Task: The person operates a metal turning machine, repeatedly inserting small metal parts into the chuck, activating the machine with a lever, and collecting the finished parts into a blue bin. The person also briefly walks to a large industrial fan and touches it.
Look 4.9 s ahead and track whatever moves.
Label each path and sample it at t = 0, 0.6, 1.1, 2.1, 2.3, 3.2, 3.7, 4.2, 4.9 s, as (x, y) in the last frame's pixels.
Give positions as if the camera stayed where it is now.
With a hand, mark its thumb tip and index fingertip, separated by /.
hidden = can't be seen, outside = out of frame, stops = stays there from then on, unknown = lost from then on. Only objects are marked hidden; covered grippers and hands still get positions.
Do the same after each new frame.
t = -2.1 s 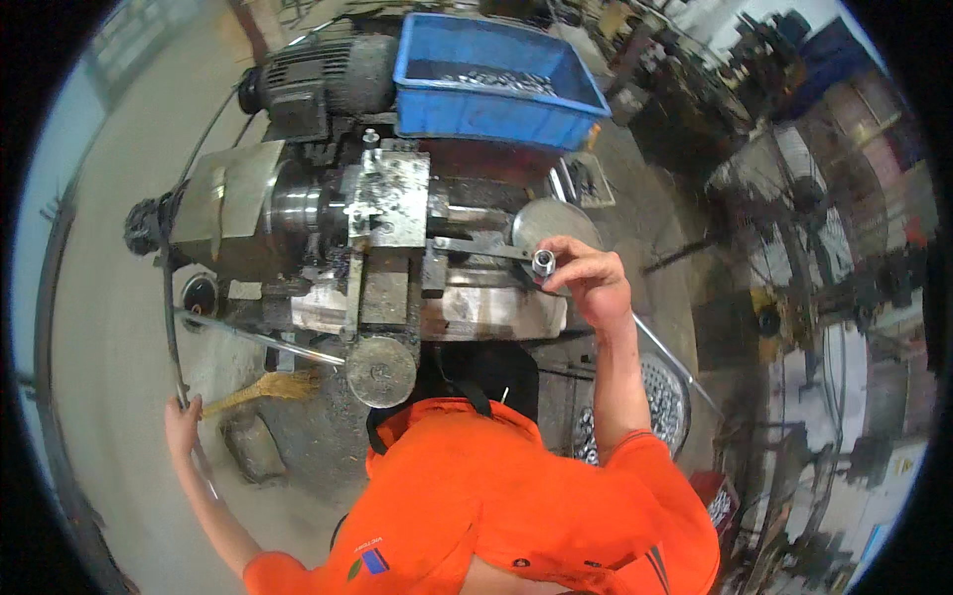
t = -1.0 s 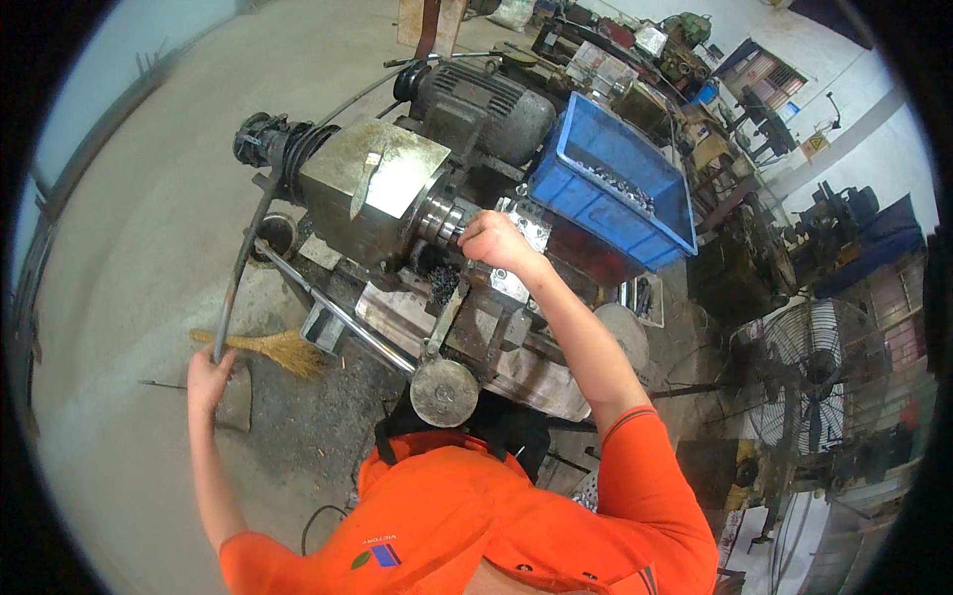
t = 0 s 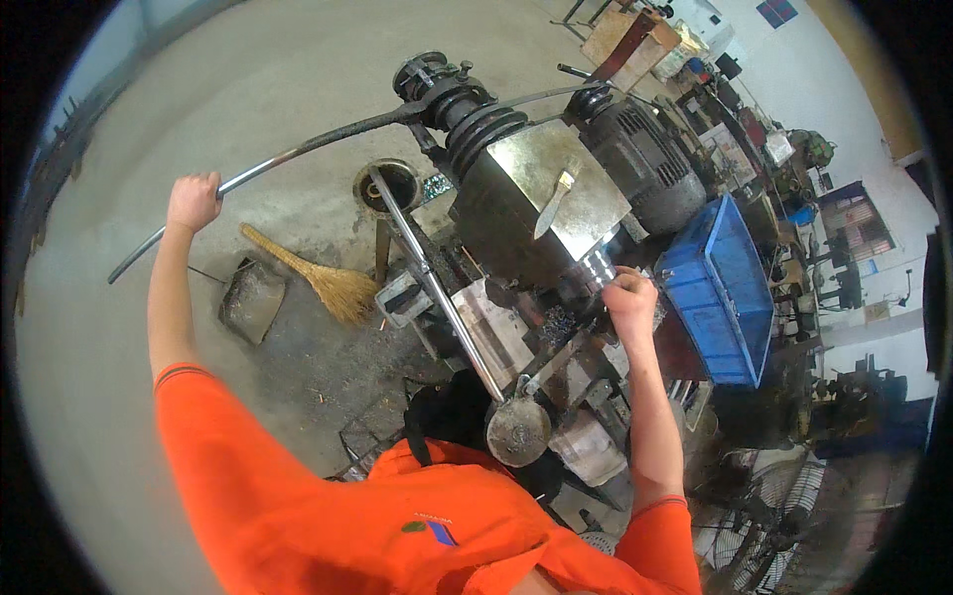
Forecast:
long curved steel clamping lever: (261, 168) (259, 221) (277, 217) stops
steel feed lever with large disc: (672, 552) (672, 552) (672, 552) (606, 525) (603, 522) (644, 529) (638, 529) (636, 531) (715, 566)
left hand: (210, 196)/(206, 191) (237, 253)/(227, 245) (387, 304)/(382, 282) (402, 218)/(395, 221) (393, 217)/(384, 219) (404, 223)/(395, 236) (386, 288)/(372, 276) (380, 294)/(372, 280) (272, 194)/(267, 180)
right hand: (609, 288)/(609, 287) (605, 294)/(606, 286) (659, 442)/(659, 429) (576, 545)/(573, 545) (565, 544)/(561, 541) (631, 531)/(643, 526) (620, 527)/(636, 525) (623, 526)/(636, 521) (600, 303)/(602, 285)

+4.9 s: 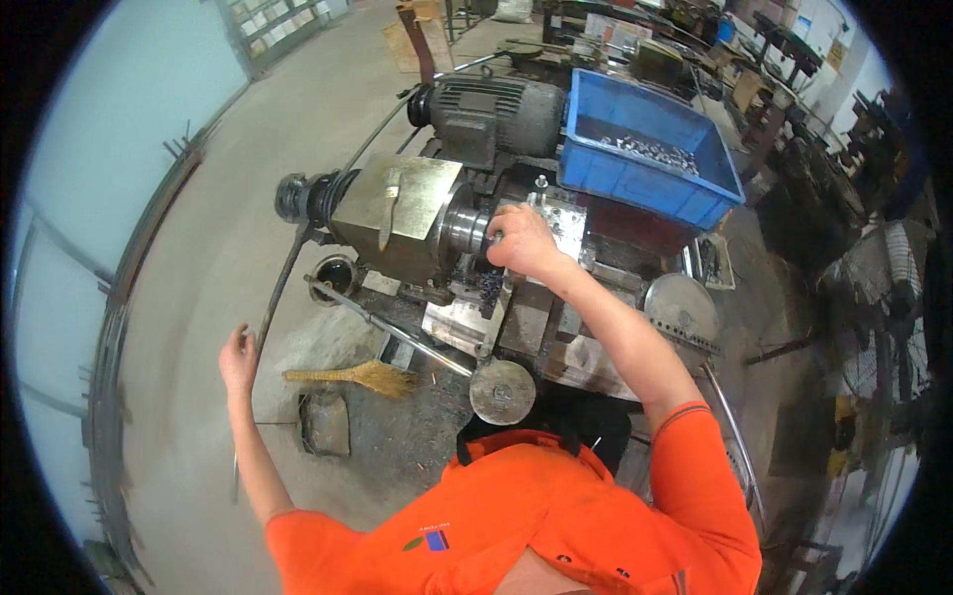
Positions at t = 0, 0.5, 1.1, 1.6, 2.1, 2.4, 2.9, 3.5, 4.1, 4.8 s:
small shiny metal nut: (494, 238) hidden hidden (581, 168) hidden hidden hidden hidden hidden hidden
long curved steel clamping lever: (262, 336) (255, 350) (297, 351) (302, 313) (300, 312) (301, 310) (296, 307) (284, 302) stops
left hand: (253, 339)/(247, 333) (242, 360)/(253, 380) (309, 387)/(294, 390) (310, 355)/(308, 358) (309, 355)/(308, 359) (309, 355)/(307, 361) (297, 352)/(295, 353) (289, 346)/(288, 344) stops
right hand: (500, 251)/(495, 236) (479, 252)/(487, 241) (487, 255)/(496, 245) (585, 187)/(586, 184) (634, 191)/(636, 153) (641, 201)/(641, 159) (710, 316)/(710, 298) (687, 484)/(688, 484) (675, 494)/(682, 491) (672, 479)/(672, 479)

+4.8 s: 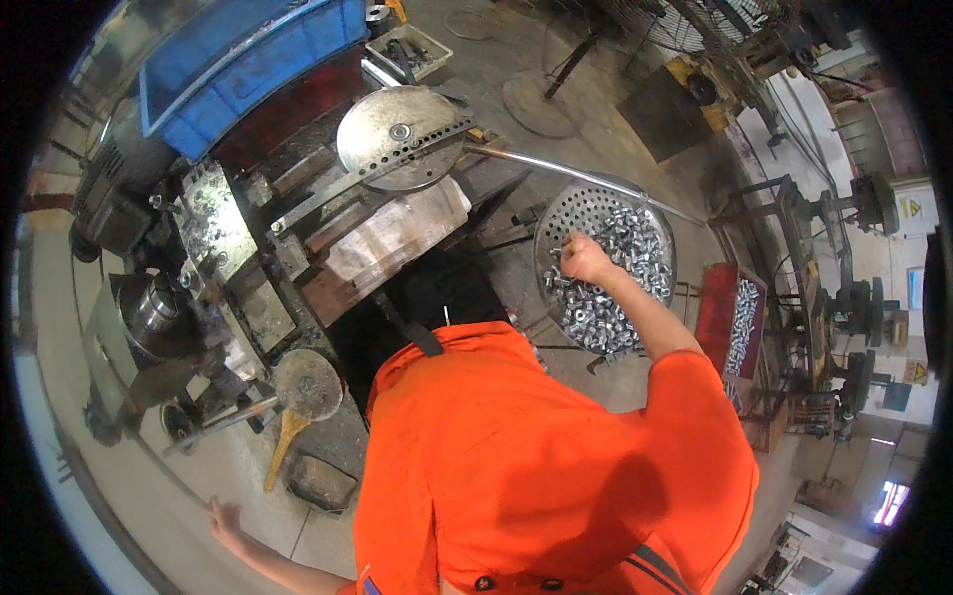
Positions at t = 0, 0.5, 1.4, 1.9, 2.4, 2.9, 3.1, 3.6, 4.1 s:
small shiny metal nut: (558, 251) (556, 253) (338, 195) (192, 262) (193, 253) (193, 245) (191, 251) (191, 274) (191, 274)
long curved steel clamping lever: (176, 479) (175, 479) (214, 511) (227, 520) (219, 511) (193, 522) (185, 528) (211, 532) (211, 532)
metal tool carriage block: (216, 225) (216, 225) (216, 225) (216, 225) (216, 225) (216, 225) (216, 225) (216, 225) (237, 215)
left hand: (213, 500)/(217, 498) (214, 499)/(216, 496) (248, 517)/(249, 516) (280, 532)/(278, 539) (270, 528)/(271, 534) (228, 557)/(226, 558) (214, 546)/(209, 547) (261, 416)/(252, 414) (217, 442)/(216, 439)
right hand: (564, 259)/(565, 257) (563, 271)/(561, 262) (377, 202)/(339, 221) (191, 277)/(192, 266) (185, 283)/(186, 274) (181, 275)/(187, 262) (188, 279)/(186, 269) (445, 156)/(437, 148) (578, 182)/(580, 175)

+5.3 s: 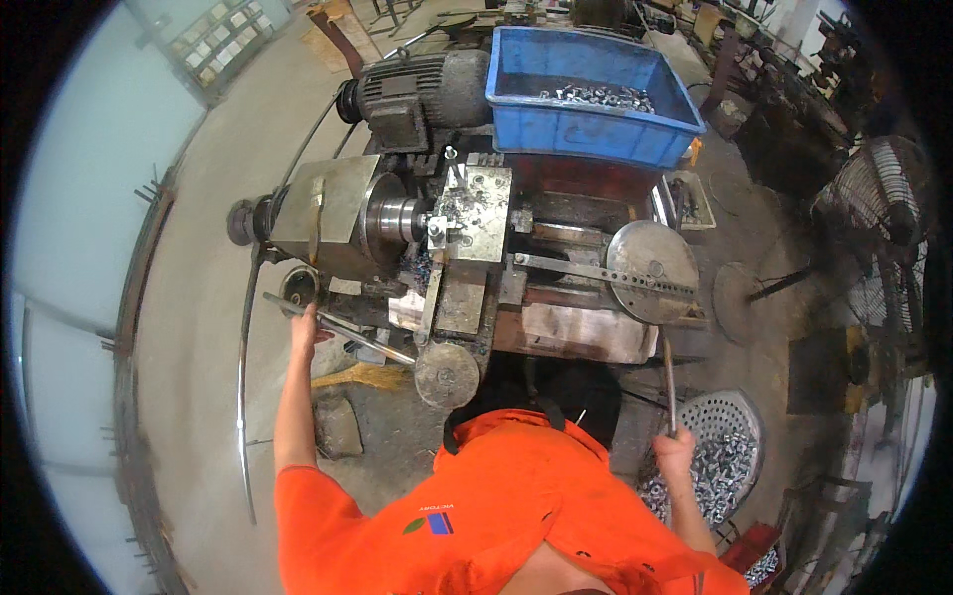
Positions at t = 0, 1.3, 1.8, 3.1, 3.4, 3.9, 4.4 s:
long curved steel clamping lever: (241, 372) (241, 372) (241, 372) (273, 366) (271, 342) (269, 324) (259, 312)
steel feed lever with large disc: (672, 394) (733, 380) (731, 373) hidden hidden hidden (742, 389)
left hand: (312, 303)/(320, 317) (377, 345)/(365, 350) (375, 358)/(367, 356) (292, 406)/(282, 415) (286, 352)/(287, 355) (283, 350)/(284, 355) (268, 354)/(269, 352)
right hand: (663, 437)/(668, 431) (735, 383)/(740, 380) (711, 377)/(733, 353) (434, 237)/(442, 227) (439, 229)/(446, 220) (552, 121)/(541, 91) (724, 383)/(723, 373)

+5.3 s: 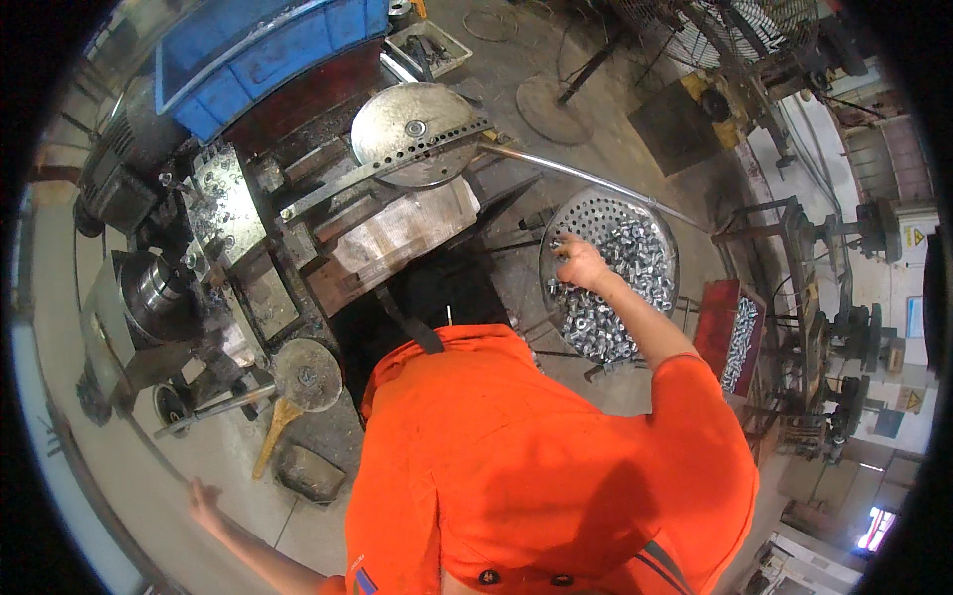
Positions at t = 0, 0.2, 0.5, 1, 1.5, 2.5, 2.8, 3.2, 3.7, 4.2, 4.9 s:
small shiny metal nut: (557, 245) (557, 248) (565, 241) (458, 177) (180, 259) hidden hidden (180, 267) stops
long curved steel clamping lever: (161, 454) (162, 456) (162, 457) (174, 466) (212, 490) (191, 516) (205, 520) (210, 524) (200, 524) stops
steel feed lever with large disc: (597, 180) (597, 180) (597, 180) (597, 180) (597, 180) (597, 180) (597, 180) (597, 180) (597, 180) (582, 173) (527, 234)
metal tool carriage block: (225, 207) (225, 207) (225, 207) (225, 207) (225, 207) (225, 207) (225, 207) (225, 207) (225, 207) (244, 201) (222, 214)
left hand: (193, 479)/(204, 485) (193, 478)/(205, 485) (193, 477)/(203, 482) (200, 477)/(205, 481) (259, 515)/(256, 521) (213, 544)/(212, 545) (223, 528)/(225, 533) (222, 512)/(216, 522) (259, 405)/(251, 401) (213, 420)/(209, 415) (186, 405)/(196, 407)
right hand: (561, 272)/(555, 253) (559, 269)/(556, 259) (565, 260)/(565, 254) (484, 204)/(460, 193) (205, 266)/(198, 251) (188, 263)/(195, 243) (186, 257)/(190, 241) (199, 243)/(189, 241) (416, 177)/(395, 165) (589, 184)/(598, 177) (545, 276)/(542, 267)

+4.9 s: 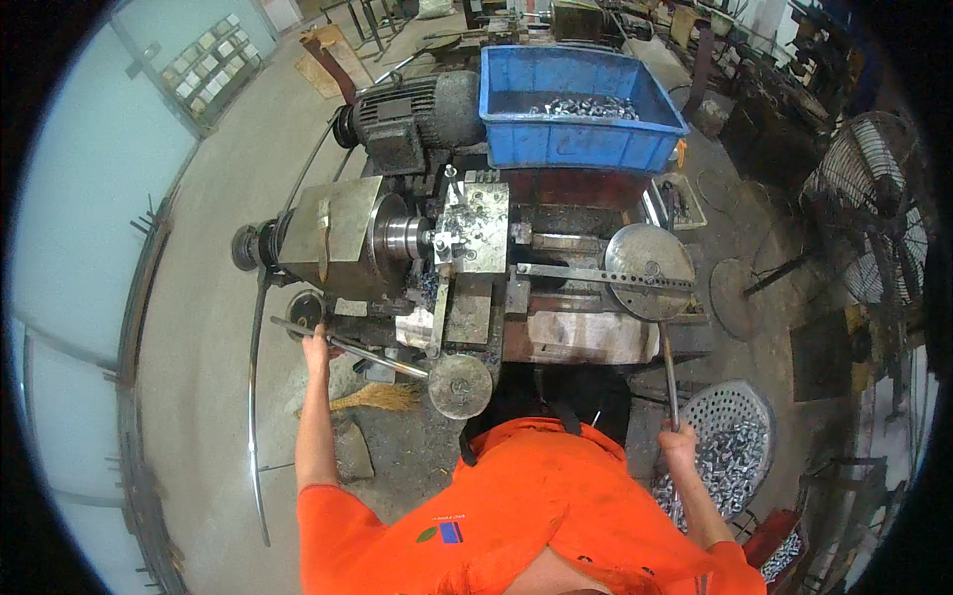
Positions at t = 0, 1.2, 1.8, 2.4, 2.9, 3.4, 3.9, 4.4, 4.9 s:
long curved steel clamping lever: (252, 394) (252, 394) (252, 394) (253, 390) (286, 398) (277, 366) stops
steel feed lever with large disc: (673, 394) (732, 355) (720, 458) stops
left hand: (320, 322)/(325, 331) (382, 365)/(372, 367) (348, 375)/(344, 373) (260, 409)/(255, 421) (297, 417)/(291, 425) (298, 388)/(299, 386) stops
right hand: (664, 435)/(665, 427) (704, 369)/(725, 334) (647, 294)/(646, 262) (431, 251)/(433, 245) (430, 252)/(432, 244) (491, 185)/(494, 181) (599, 201)/(594, 179) (737, 301)/(742, 296) (729, 307)/(738, 302)

